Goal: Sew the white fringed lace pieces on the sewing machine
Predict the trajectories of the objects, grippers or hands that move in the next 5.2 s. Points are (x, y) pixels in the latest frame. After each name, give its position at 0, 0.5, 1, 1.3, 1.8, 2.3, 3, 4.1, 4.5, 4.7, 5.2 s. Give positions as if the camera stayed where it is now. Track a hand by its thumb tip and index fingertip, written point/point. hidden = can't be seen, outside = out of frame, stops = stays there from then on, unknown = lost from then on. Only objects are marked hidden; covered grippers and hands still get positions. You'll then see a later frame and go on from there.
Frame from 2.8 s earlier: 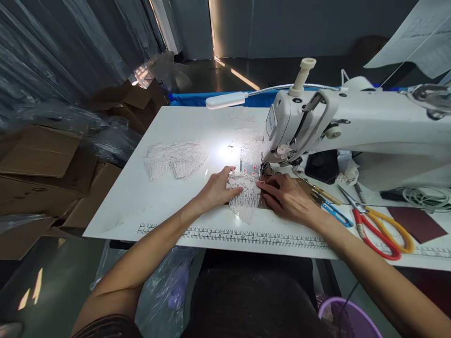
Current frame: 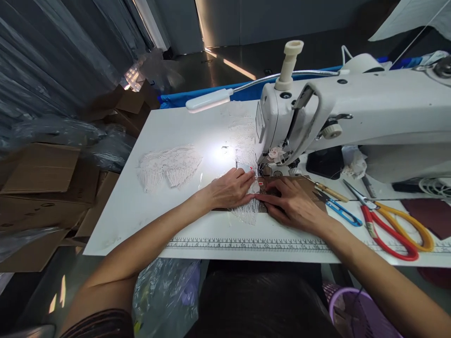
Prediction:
white fringed lace piece: (247, 198) (251, 196) (253, 195) (252, 194) (253, 193) (254, 185) (253, 183) (256, 185) (255, 182) (253, 178) (251, 175)
left hand: (256, 198)/(257, 185) (259, 191)/(260, 177) (256, 190)/(260, 176) (255, 190)/(261, 176) (256, 185)/(259, 173) (255, 177)/(257, 167) (249, 178)/(250, 175) (255, 189)/(255, 191) (257, 194)/(256, 195) (257, 194)/(256, 196) (255, 199)/(256, 200)
right hand: (268, 206)/(254, 197) (269, 200)/(257, 193) (268, 200)/(257, 192) (269, 200)/(257, 190) (269, 196)/(258, 187) (267, 189)/(260, 179) (291, 191)/(280, 180) (268, 202)/(256, 196) (274, 191)/(263, 184) (273, 187)/(261, 178) (274, 191)/(260, 184)

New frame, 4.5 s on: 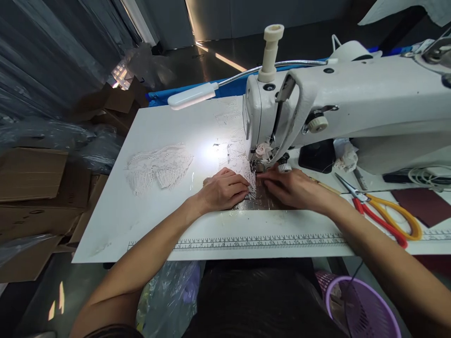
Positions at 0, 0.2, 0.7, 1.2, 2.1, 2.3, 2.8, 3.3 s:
white fringed lace piece: (247, 180) (245, 176) (243, 173) (241, 166) (238, 159) (238, 157) (237, 153) (237, 151)
left hand: (249, 192)/(248, 194) (248, 192)/(248, 195) (247, 197)/(249, 198) (246, 204)/(251, 195) (247, 199)/(250, 182) (247, 197)/(251, 179) (249, 195)/(250, 173) (250, 196)/(250, 170)
right hand: (266, 188)/(255, 182) (265, 185)/(253, 176) (266, 188)/(253, 182) (264, 190)/(252, 181) (263, 186)/(251, 178) (263, 187)/(252, 178) (265, 182)/(257, 173) (268, 177)/(269, 175)

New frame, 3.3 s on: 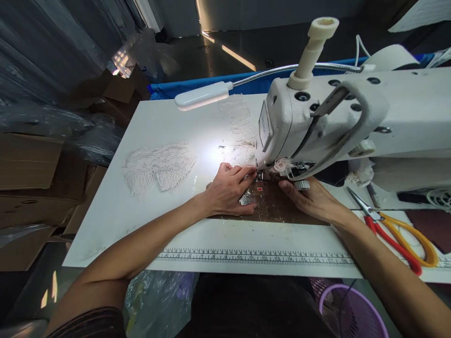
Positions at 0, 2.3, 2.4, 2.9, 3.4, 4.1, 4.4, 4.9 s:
white fringed lace piece: (159, 168) (213, 264) (230, 317) (260, 202) (258, 205) (245, 207) stops
left hand: (257, 205)/(257, 177) (238, 294)/(244, 278) (258, 312)/(265, 304) (238, 190)/(232, 185) (259, 230)/(252, 196) (244, 204)/(239, 186) stops
right hand: (278, 188)/(277, 185) (268, 312)/(260, 242) (260, 309)/(237, 259) (278, 185)/(284, 187) (266, 200)/(268, 194) (265, 199)/(255, 187) (268, 208)/(253, 197) (270, 204)/(256, 188)

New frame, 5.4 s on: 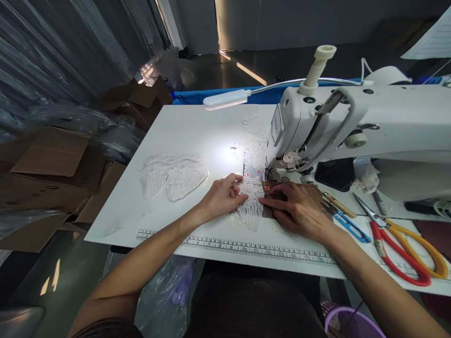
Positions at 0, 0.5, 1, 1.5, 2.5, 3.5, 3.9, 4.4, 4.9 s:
white fringed lace piece: (249, 204) (249, 205) (252, 205) (256, 200) (258, 198) (261, 187) stops
left hand: (249, 198)/(246, 183) (251, 192)/(249, 189) (257, 201)/(258, 194) (260, 195)/(263, 183) (263, 191)/(266, 184) (265, 184)/(264, 175) (257, 178)/(258, 167) (260, 196)/(256, 197) (261, 190)/(263, 190)
right hand: (274, 209)/(258, 202) (274, 209)/(259, 203) (273, 209)/(258, 202) (275, 206)/(261, 197) (277, 203)/(263, 194) (275, 195)/(266, 184) (290, 201)/(278, 184) (276, 206)/(270, 195) (272, 197)/(266, 191)

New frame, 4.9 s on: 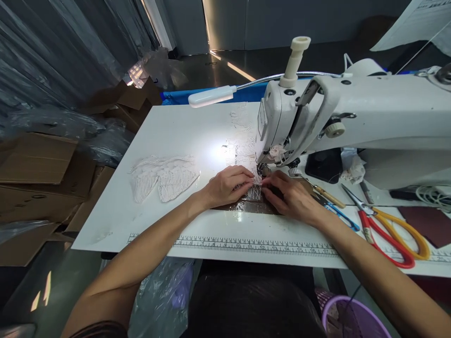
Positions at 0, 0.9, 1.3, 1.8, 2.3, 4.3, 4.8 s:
white fringed lace piece: (252, 181) (250, 178) (250, 175) (248, 167) (248, 162) (250, 156) (246, 151)
left hand: (252, 186)/(254, 186) (253, 193)/(252, 195) (252, 197)/(253, 198) (251, 203)/(254, 193) (253, 200)/(256, 184) (243, 188)/(242, 165) (141, 171)/(146, 171)
right hand: (264, 192)/(258, 187) (270, 188)/(259, 178) (270, 192)/(257, 187) (269, 189)/(257, 181) (269, 188)/(258, 178) unknown

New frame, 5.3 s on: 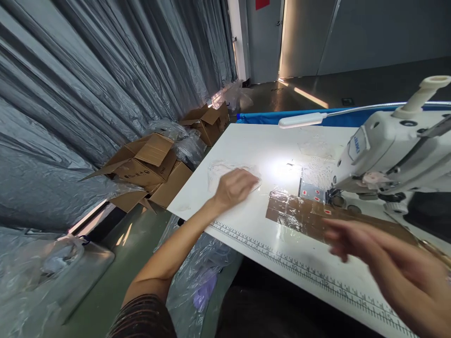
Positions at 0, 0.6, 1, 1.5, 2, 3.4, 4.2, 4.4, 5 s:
white fringed lace piece: (236, 181) (324, 264) (331, 223) (323, 220) (306, 216) (306, 217) (308, 220) (309, 220) (313, 217)
left hand: (254, 183)/(258, 184) (310, 226)/(332, 225) (309, 205)/(312, 195) (324, 239)/(319, 200) (308, 210)/(303, 193) (311, 210)/(301, 192) (315, 210)/(315, 204) (318, 216)/(323, 208) (322, 213)/(327, 202)
right hand: (345, 244)/(323, 226) (338, 249)/(330, 258) (354, 208)/(354, 211) (335, 208)/(330, 204) (335, 217)/(321, 204) (337, 232)/(317, 219) (337, 232)/(317, 221) (338, 231)/(317, 220) (340, 228)/(322, 215)

